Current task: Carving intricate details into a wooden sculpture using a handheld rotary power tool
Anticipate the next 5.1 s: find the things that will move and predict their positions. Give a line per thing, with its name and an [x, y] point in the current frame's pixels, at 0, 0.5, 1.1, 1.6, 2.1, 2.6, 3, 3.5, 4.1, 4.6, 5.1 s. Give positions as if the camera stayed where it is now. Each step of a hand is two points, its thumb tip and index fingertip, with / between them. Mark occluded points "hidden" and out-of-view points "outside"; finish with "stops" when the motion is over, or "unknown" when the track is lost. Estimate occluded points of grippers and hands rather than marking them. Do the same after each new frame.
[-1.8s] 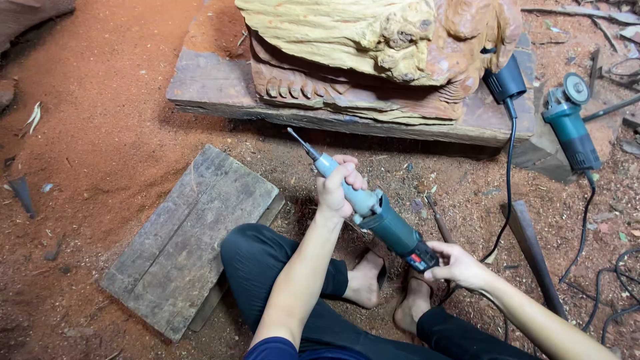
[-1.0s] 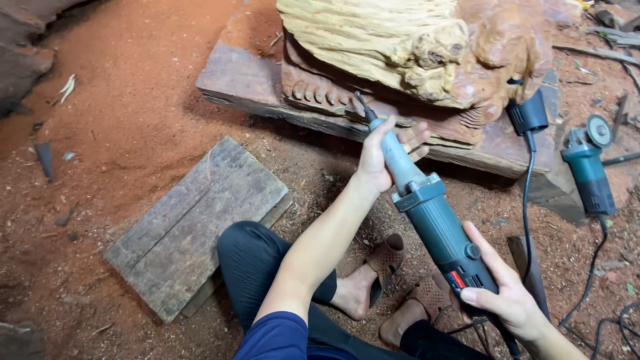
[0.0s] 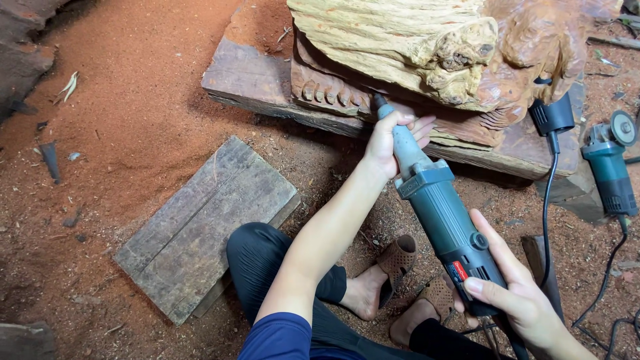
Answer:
teal and gray rotary die grinder: [427, 184] [429, 188] [435, 195] [432, 187] [435, 192] [441, 200] [440, 202] [435, 195] stops
left hand: [411, 119]/[413, 123] [413, 123]/[421, 122] [419, 127]/[433, 120] [416, 111]/[419, 117] [415, 129]/[415, 130] [422, 136]/[419, 137] [422, 139]/[415, 142] [413, 134]/[415, 134] [416, 135]/[419, 136] [415, 136]/[415, 138] [420, 139]/[412, 142]
right hand: [467, 285]/[475, 212] [471, 289]/[478, 219] [475, 290]/[484, 225] [471, 278]/[480, 215] [471, 281]/[480, 222] [474, 289]/[483, 230] [473, 288]/[482, 232] [469, 283]/[477, 226] [469, 283]/[477, 226] [463, 283]/[472, 227] [462, 285]/[472, 232]

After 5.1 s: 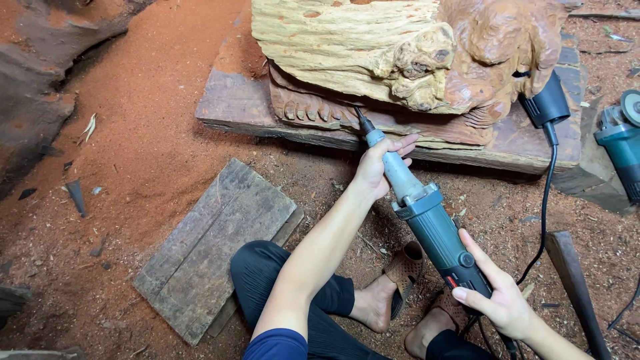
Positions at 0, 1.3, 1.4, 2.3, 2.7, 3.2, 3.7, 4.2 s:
teal and gray rotary die grinder: [420, 205] [430, 214] [429, 214] [432, 215] [431, 213] [437, 210] [437, 206] [442, 206]
left hand: [400, 144]/[393, 148] [410, 153]/[415, 141] [409, 154]/[415, 143] [411, 159]/[417, 147] [408, 160]/[415, 147] [416, 153]/[419, 146] [417, 149]/[419, 145] [419, 149]/[426, 139]
right hand: [456, 291]/[464, 234] [466, 294]/[473, 239] [466, 294]/[472, 239] [472, 291]/[476, 237] [471, 289]/[475, 236] [478, 285]/[479, 232] [479, 280]/[480, 227] [489, 280]/[486, 226]

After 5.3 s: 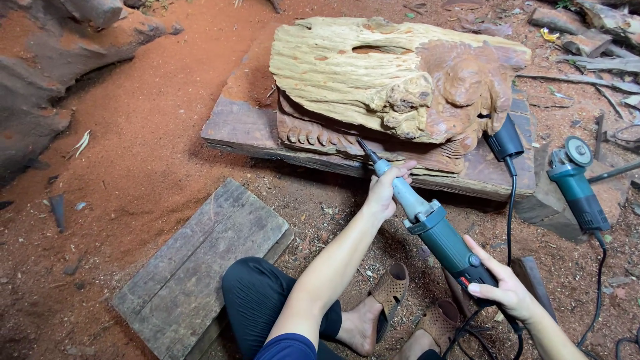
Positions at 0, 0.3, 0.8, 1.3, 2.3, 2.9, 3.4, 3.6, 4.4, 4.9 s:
teal and gray rotary die grinder: [427, 221] [426, 221] [428, 220] [428, 222] [428, 225] [435, 239] [421, 231] [418, 262] [382, 209] [385, 213]
left hand: [404, 171]/[409, 168] [406, 172]/[411, 165] [407, 171]/[413, 163] [406, 172]/[412, 165] [406, 175]/[413, 165] [426, 184]/[430, 176] [408, 178]/[402, 177] [405, 205]/[420, 199] [354, 161]/[371, 156] [351, 167]/[352, 174]
right hand: [470, 287]/[468, 239] [471, 289]/[467, 241] [472, 287]/[469, 240] [471, 285]/[466, 240] [470, 290]/[468, 246] [462, 316]/[470, 266] [455, 306]/[459, 256] [449, 335]/[427, 288] [422, 276]/[424, 225] [432, 280]/[431, 227]

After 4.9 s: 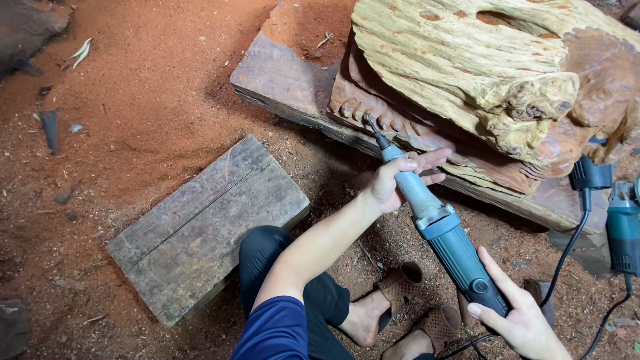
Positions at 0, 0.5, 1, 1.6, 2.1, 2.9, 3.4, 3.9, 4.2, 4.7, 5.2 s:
teal and gray rotary die grinder: [438, 225] [438, 228] [440, 229] [435, 228] [436, 227] [390, 230] [380, 241] [377, 227] [378, 223] [383, 222] [385, 224]
left hand: [415, 165]/[414, 172] [413, 169]/[444, 155] [415, 169]/[441, 155] [415, 168]/[442, 157] [422, 165]/[425, 165] [408, 173]/[407, 154] [387, 172]/[396, 175] [398, 159]/[397, 169] [403, 153]/[406, 152] [404, 156]/[405, 147] [399, 158]/[404, 153]
right hand: [472, 308]/[483, 250] [473, 311]/[483, 254] [473, 310]/[485, 254] [464, 309]/[477, 254] [458, 308]/[477, 256] [382, 308]/[407, 267] [364, 332]/[396, 273] [362, 310]/[399, 262] [365, 305]/[398, 256] [373, 309]/[405, 255] [377, 317]/[410, 259]

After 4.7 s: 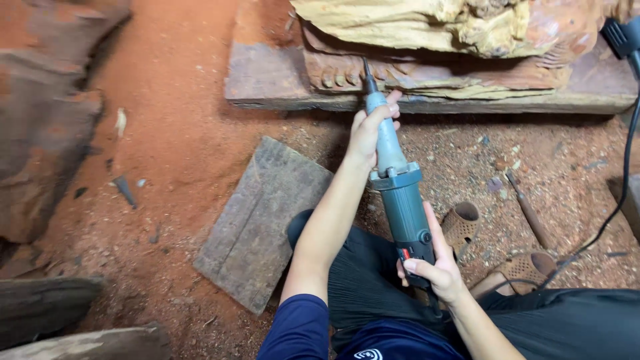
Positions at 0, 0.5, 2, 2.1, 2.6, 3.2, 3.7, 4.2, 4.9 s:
teal and gray rotary die grinder: [396, 180] [400, 180] [413, 179] [416, 177] [416, 178] [414, 178] [413, 174] [412, 176] [427, 166]
right hand: [407, 262]/[429, 204] [415, 268]/[435, 206] [443, 270]/[453, 202] [448, 270]/[456, 200] [449, 269]/[456, 201] [444, 269]/[455, 199] [444, 266]/[456, 199] [439, 266]/[452, 198] [469, 256]/[474, 184]

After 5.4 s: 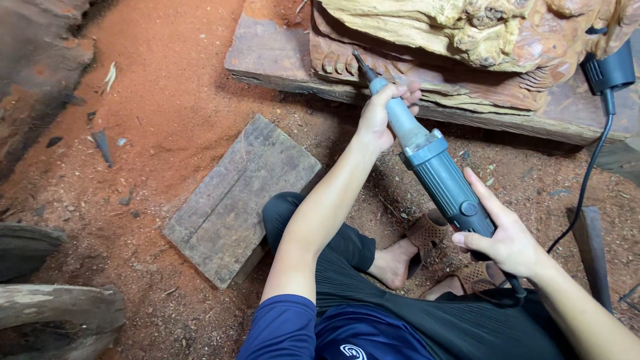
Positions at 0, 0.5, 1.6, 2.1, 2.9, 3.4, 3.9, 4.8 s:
teal and gray rotary die grinder: [425, 152] [432, 153] [438, 155] [438, 157] [442, 159] [442, 216] [550, 207] [612, 230]
low wooden plank stool: [241, 200] [241, 200] [241, 200] [241, 200] [241, 200] [241, 200] [241, 200] [263, 197]
left hand: [404, 90]/[410, 85] [405, 92]/[408, 89] [406, 98]/[416, 93] [406, 102]/[415, 93] [414, 104]/[418, 93] [424, 148]/[432, 140] [342, 150]/[344, 151] [304, 207]/[299, 207]
right hand: [457, 239]/[469, 171] [467, 239]/[476, 168] [481, 233]/[483, 165] [483, 233]/[484, 167] [486, 238]/[488, 171] [450, 264]/[441, 210] [531, 270]/[504, 222] [594, 302]/[553, 243]

